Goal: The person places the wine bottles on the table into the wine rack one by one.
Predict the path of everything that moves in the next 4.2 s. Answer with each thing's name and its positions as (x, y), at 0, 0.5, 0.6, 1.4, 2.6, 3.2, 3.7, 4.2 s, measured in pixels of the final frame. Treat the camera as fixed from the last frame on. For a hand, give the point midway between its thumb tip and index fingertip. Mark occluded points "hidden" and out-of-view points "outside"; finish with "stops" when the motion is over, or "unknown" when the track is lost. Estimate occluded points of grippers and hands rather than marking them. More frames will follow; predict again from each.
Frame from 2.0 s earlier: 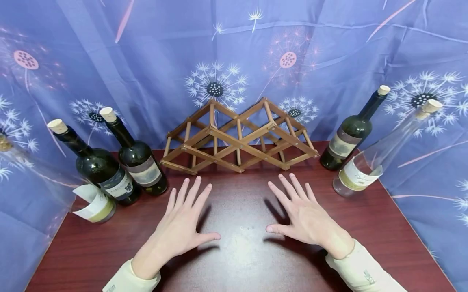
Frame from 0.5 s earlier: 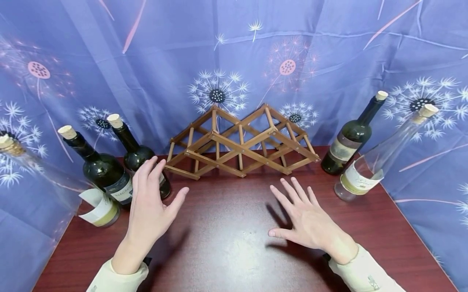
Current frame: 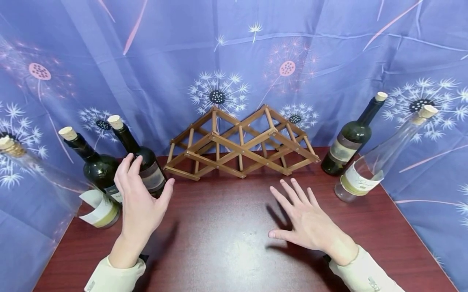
dark green wine bottle with pale picture label: (144, 165) (144, 165) (144, 165) (145, 163) (150, 166) (151, 168) (156, 172) (171, 178)
left hand: (158, 168) (144, 159) (143, 156) (140, 150) (150, 158) (152, 161) (156, 163) (172, 169)

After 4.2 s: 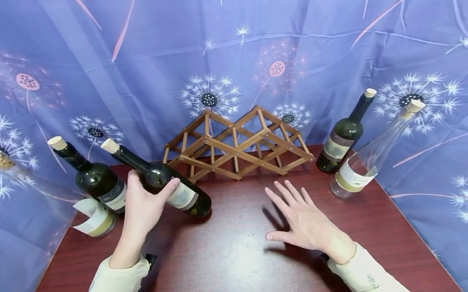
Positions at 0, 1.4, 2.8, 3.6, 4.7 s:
dark green wine bottle with pale picture label: (165, 182) (205, 203) (213, 210) (214, 212) (226, 204)
left hand: (165, 174) (202, 188) (214, 201) (217, 206) (220, 221)
right hand: (268, 211) (267, 213) (248, 215) (247, 216) (258, 207)

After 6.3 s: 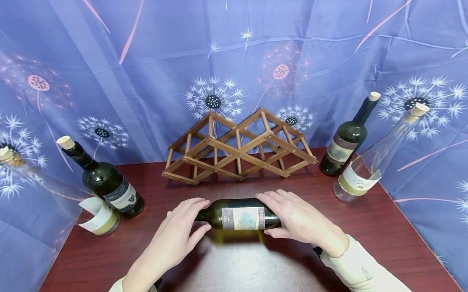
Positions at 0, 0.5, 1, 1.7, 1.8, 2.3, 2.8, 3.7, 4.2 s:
dark green wine bottle with pale picture label: (231, 215) (229, 222) (228, 225) (223, 225) (222, 224) (217, 219) (205, 216) (179, 213) (170, 211)
left hand: (212, 215) (213, 221) (211, 227) (204, 231) (204, 231) (194, 230) (183, 229) (158, 232) (150, 233)
right hand: (263, 214) (262, 219) (262, 220) (259, 217) (260, 216) (265, 209) (272, 204) (281, 201) (283, 201)

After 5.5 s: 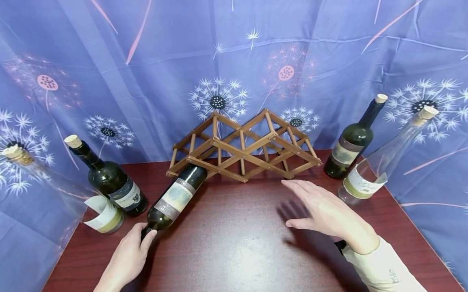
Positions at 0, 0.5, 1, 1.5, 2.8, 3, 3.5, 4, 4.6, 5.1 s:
dark green wine bottle with pale picture label: (170, 204) (177, 206) (184, 201) (189, 196) (193, 181) (193, 178) (194, 175) (194, 173) stops
left hand: (155, 228) (167, 235) (178, 233) (188, 229) (196, 212) (196, 210) (196, 203) (196, 199) stops

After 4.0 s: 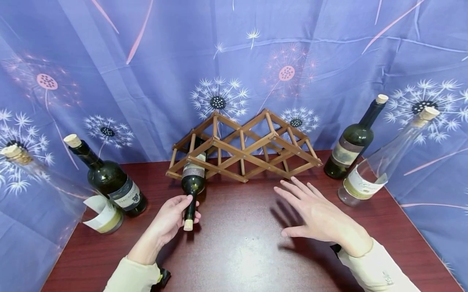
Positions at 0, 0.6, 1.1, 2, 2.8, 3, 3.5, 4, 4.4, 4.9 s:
left hand: (196, 199) (196, 197) (196, 196) (196, 196) (184, 193) (180, 191) (165, 190) (140, 191) (119, 194) (89, 199)

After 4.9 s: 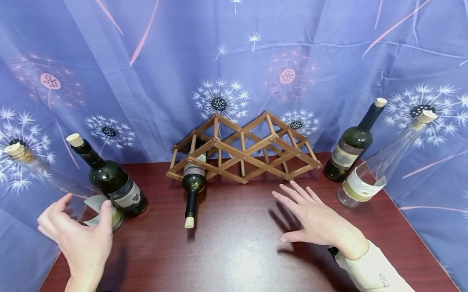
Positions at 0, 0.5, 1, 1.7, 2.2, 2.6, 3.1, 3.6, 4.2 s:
clear glass bottle with white and yellow label: (71, 195) (71, 195) (71, 196) (71, 196) (69, 197) (65, 197) (67, 194) (72, 188) (86, 180)
left hand: (91, 198) (81, 196) (85, 196) (88, 199) (87, 199) (86, 198) (93, 197) (101, 194) (117, 186)

